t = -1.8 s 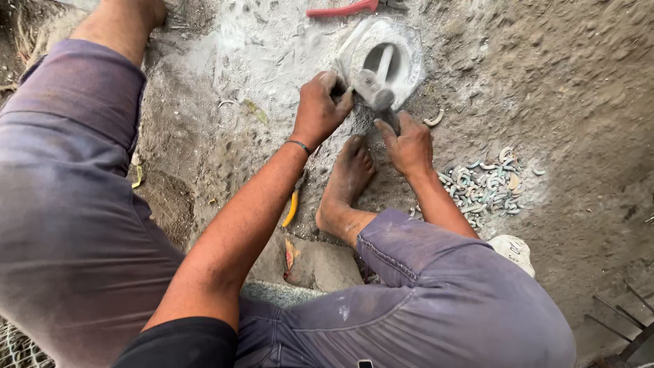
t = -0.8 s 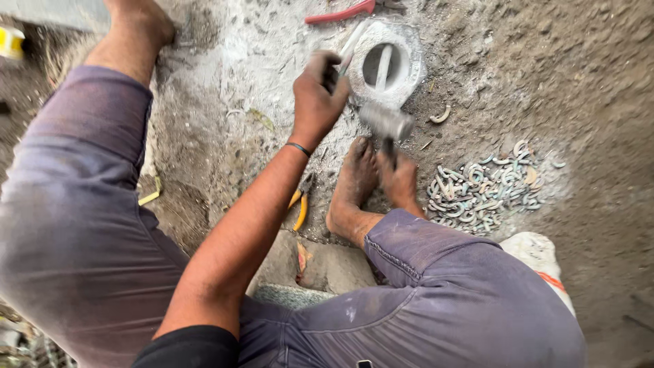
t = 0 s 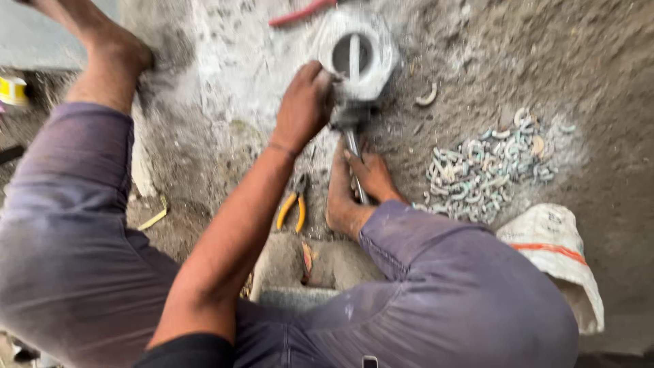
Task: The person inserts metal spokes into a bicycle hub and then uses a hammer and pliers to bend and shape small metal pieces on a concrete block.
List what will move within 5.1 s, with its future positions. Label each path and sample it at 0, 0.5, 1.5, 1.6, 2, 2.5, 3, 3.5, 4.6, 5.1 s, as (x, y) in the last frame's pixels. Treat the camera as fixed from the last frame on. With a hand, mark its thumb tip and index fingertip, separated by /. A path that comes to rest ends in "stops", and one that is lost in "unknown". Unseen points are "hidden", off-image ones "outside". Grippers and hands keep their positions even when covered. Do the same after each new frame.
steel hammer: (353, 138) (357, 149) (405, 110) (403, 117) (431, 105) (365, 92) (347, 85) (398, 115) (370, 70) (382, 89)
small thin metal piece: (335, 76) (333, 76) (330, 75) (331, 71) (330, 69) (320, 75) (321, 72) (321, 69) (328, 80) (327, 75)
left hand: (333, 89)/(334, 79) (366, 96)/(367, 67) (320, 81)/(313, 80) (321, 83)/(313, 83) (320, 82)/(313, 83) (318, 80)/(310, 83) (316, 83)/(307, 86) (321, 84)/(313, 88) (323, 85)/(319, 91) (323, 86)/(319, 93)
right hand: (345, 153)/(351, 171) (366, 95)/(370, 87) (384, 135)/(379, 137) (361, 118)/(362, 124) (371, 100)/(371, 114) (365, 100)/(368, 113) (346, 109)/(357, 112) (368, 105)/(371, 105) (376, 99)/(380, 109) (372, 113)/(379, 122)

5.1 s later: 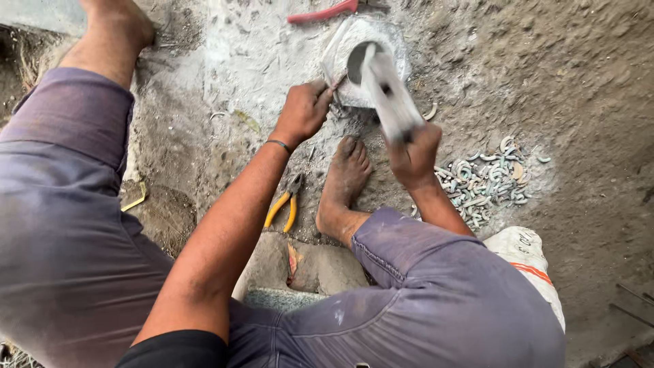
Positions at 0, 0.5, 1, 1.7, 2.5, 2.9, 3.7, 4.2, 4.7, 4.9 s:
steel hammer: (393, 102) (387, 97) (367, 92) (358, 96) (326, 134) (326, 134) (326, 134) (320, 140) (353, 143) (382, 99)
small thin metal piece: (338, 82) (336, 80) (333, 86) hidden hidden hidden (360, 90) (339, 77) stops
left hand: (333, 92)/(328, 98) (326, 86)/(323, 97) (330, 89)/(317, 97) (332, 90)/(328, 98) (320, 88)/(314, 93) (317, 85)/(310, 92) (355, 100)/(358, 81) (330, 83)/(322, 86) (331, 86)/(322, 85) (334, 87)/(324, 88)
right hand: (380, 124)/(384, 134) (374, 113)/(375, 114) (375, 112)/(382, 122) (359, 122)/(370, 132) (376, 93)/(381, 87) (386, 91)/(386, 90) (372, 100)/(380, 100) (336, 149)/(336, 131) (362, 157)/(376, 156) (378, 133)/(385, 135)

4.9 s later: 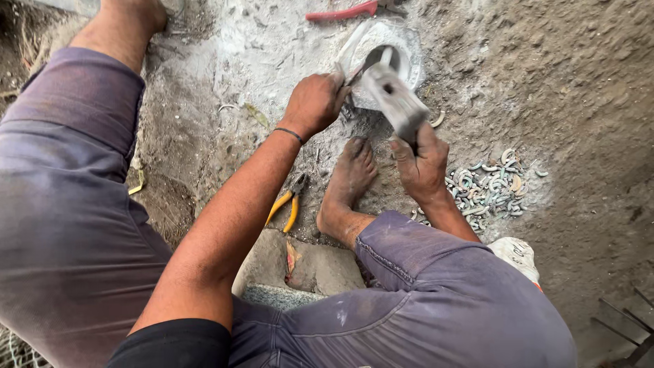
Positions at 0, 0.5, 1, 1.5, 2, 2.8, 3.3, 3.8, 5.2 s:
steel hammer: (396, 104) (428, 119) (374, 94) (423, 100) (394, 89) (397, 82) (365, 152) (362, 156) (362, 156)
hexagonal grey block with a handle bar: (382, 64) (382, 64) (382, 64) (382, 64) (382, 64) (382, 64) (382, 64) (382, 65) (391, 54)
small thin metal piece: (355, 77) (352, 77) (344, 85) (357, 76) (353, 80) (359, 77) hidden hidden (312, 53)
left hand: (347, 89)/(336, 89) (347, 92)/(339, 94) (346, 86)/(339, 90) (350, 93)/(340, 98) (351, 90)/(338, 100) (354, 93)/(339, 94) (367, 59)/(373, 42) (326, 76)/(326, 64) (313, 59)/(310, 58)
right hand: (390, 138)/(395, 140) (391, 124)/(396, 128) (385, 106)/(391, 113) (407, 115)/(401, 103) (392, 115)/(396, 120) (393, 110)/(405, 122) (364, 173)/(365, 187) (345, 101)/(374, 76) (359, 77)/(386, 73)

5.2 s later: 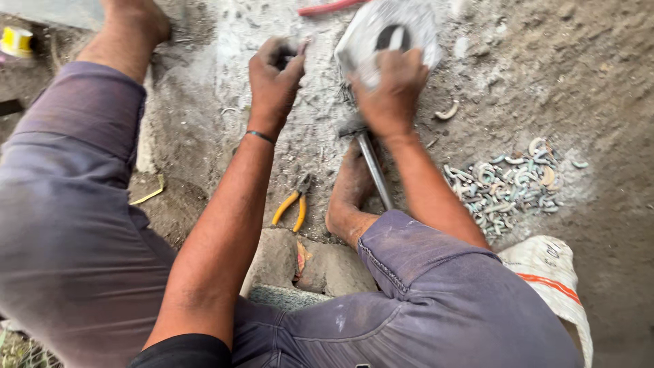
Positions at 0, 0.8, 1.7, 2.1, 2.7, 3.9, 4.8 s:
red-handled pliers: (337, 5) (337, 5) (337, 5) (337, 5) outside outside (420, 253)
hexagonal grey block with a handle bar: (390, 41) (382, 62) stops
small thin metal piece: (304, 47) (409, 89) (392, 99) (350, 70) (278, 21) outside (413, 3)
left hand: (305, 53)/(302, 52) (352, 58)/(357, 35) (307, 50)/(299, 35) (380, 89)/(373, 101) (267, 19)/(265, 13) outside outside
right hand: (355, 69)/(384, 62) (411, 87)/(416, 96) (400, 100)/(413, 100) (382, 103)/(395, 103) outside (423, 273)/(420, 239) (423, 215)/(428, 183)

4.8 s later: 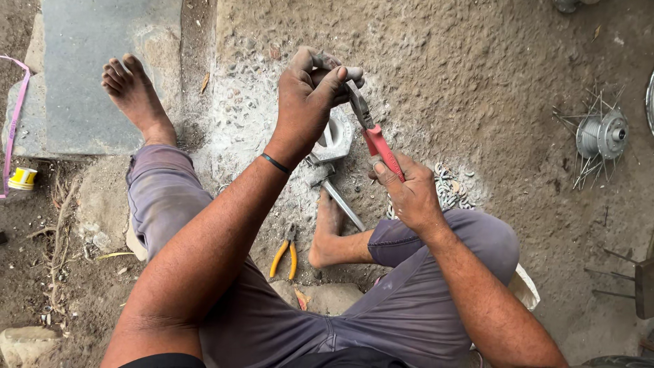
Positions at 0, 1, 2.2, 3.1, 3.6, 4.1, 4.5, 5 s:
steel hammer: (333, 192) (333, 192) (333, 192) (333, 192) (333, 192) (342, 165) (330, 114) (355, 108)
red-handled pliers: (375, 138) (353, 189) (353, 162) (306, 215) (256, 182) stops
small thin metal piece: (344, 77) hidden (290, 100) (293, 88) (308, 124) (312, 116) stops
left hand: (341, 69)/(332, 71) (200, 22)/(214, 29) (292, 101)/(295, 92) (297, 92)/(299, 89) (304, 133)/(300, 131) (306, 121)/(302, 119) (306, 121)/(301, 120) (306, 121)/(298, 122)
right hand: (377, 167)/(375, 159) (357, 214)/(361, 225) (359, 195)/(365, 171) (330, 231)/(331, 214) (346, 199)/(353, 189) (350, 183)/(351, 192) (338, 134)/(341, 146) (345, 130)/(341, 134)

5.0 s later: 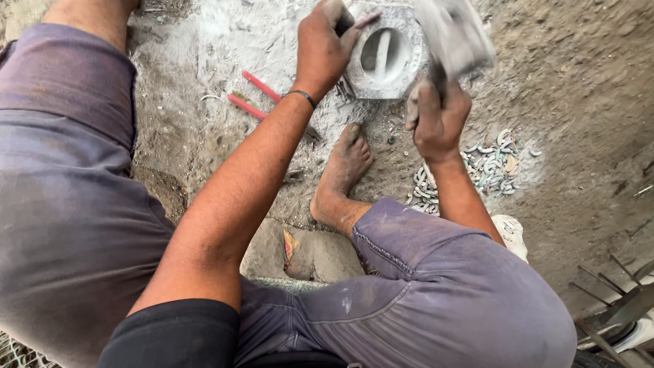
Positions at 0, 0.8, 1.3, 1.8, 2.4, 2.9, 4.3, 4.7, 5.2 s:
steel hammer: (450, 46) (432, 44) (409, 39) (422, 23) (365, 153) (349, 180) stops
small thin metal piece: (367, 20) (372, 20) (364, 23) (368, 19) (359, 32) (390, 86) hidden hidden hidden
left hand: (356, 29)/(343, 28) (362, 31)/(348, 34) (355, 31)/(347, 32) (350, 33)/(344, 36) (355, 48)/(341, 48) (385, 120)/(385, 114) (341, 80)/(320, 55) (338, 80)/(320, 59) (344, 101)/(332, 88)
right hand: (415, 76)/(405, 75) (409, 65)/(400, 83) (392, 61)/(395, 81) (403, 63)/(400, 83) (350, 157)/(363, 157) (398, 89)/(394, 89) (405, 80)/(408, 85) (404, 84)/(412, 91) (409, 87)/(414, 92)

